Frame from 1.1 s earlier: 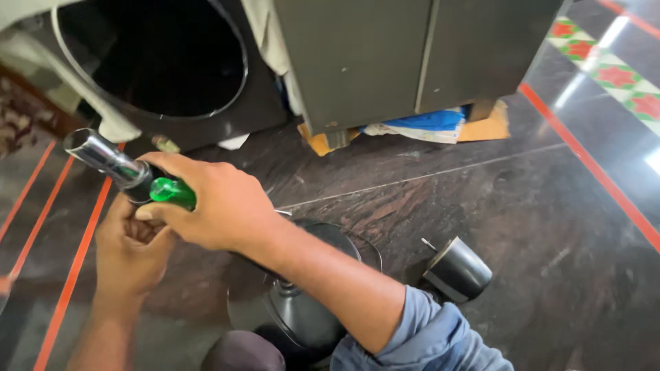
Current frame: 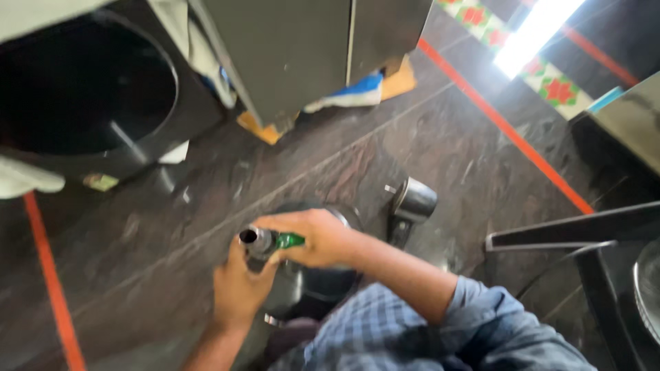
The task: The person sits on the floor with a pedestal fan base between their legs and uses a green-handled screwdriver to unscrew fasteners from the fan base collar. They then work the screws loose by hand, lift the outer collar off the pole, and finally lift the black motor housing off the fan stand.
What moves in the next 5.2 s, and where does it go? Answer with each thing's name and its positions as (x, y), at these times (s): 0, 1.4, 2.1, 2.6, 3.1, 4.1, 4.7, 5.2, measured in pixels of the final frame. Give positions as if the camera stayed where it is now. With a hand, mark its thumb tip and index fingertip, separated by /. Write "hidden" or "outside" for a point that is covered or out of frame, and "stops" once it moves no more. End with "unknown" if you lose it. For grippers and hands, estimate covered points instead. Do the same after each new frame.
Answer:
green-handled screwdriver: (290, 241) (281, 231) (280, 236) (310, 242) (388, 222) (438, 224) (434, 222) (430, 202)
black fan motor housing: (415, 200) (415, 200) (415, 200) (415, 200) (415, 200) (415, 205) (412, 205) (394, 186)
left hand: (280, 255)/(255, 234) (271, 251)/(240, 227) (271, 249)/(243, 227) (276, 259)/(258, 253) (354, 260)/(347, 256) (404, 188)/(398, 197) (404, 179)/(404, 188) (379, 171)/(385, 180)
right hand: (276, 264)/(255, 224) (268, 257)/(243, 220) (266, 263)/(243, 222) (297, 255)/(279, 221) (377, 220)/(372, 214) (440, 184)/(429, 202) (430, 186)/(421, 202) (419, 172)/(416, 171)

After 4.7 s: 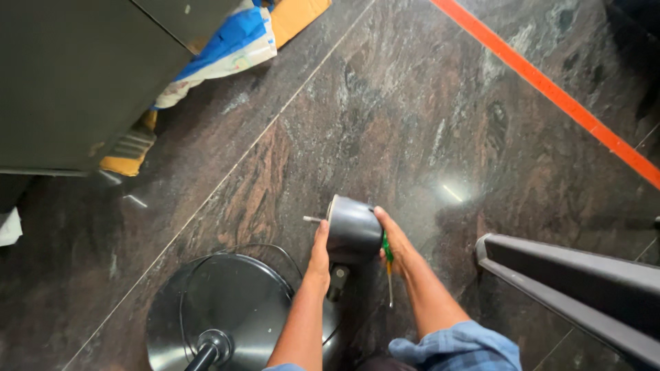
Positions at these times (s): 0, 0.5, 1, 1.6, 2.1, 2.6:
green-handled screwdriver: (388, 260) (363, 266) outside hidden hidden hidden
black fan motor housing: (354, 230) (303, 238) (13, 358) hidden hidden hidden
left hand: (323, 209)/(336, 205) (249, 251)/(285, 232) unknown
right hand: (373, 201)/(366, 222) (327, 228)/(335, 200) outside/(52, 251) unknown

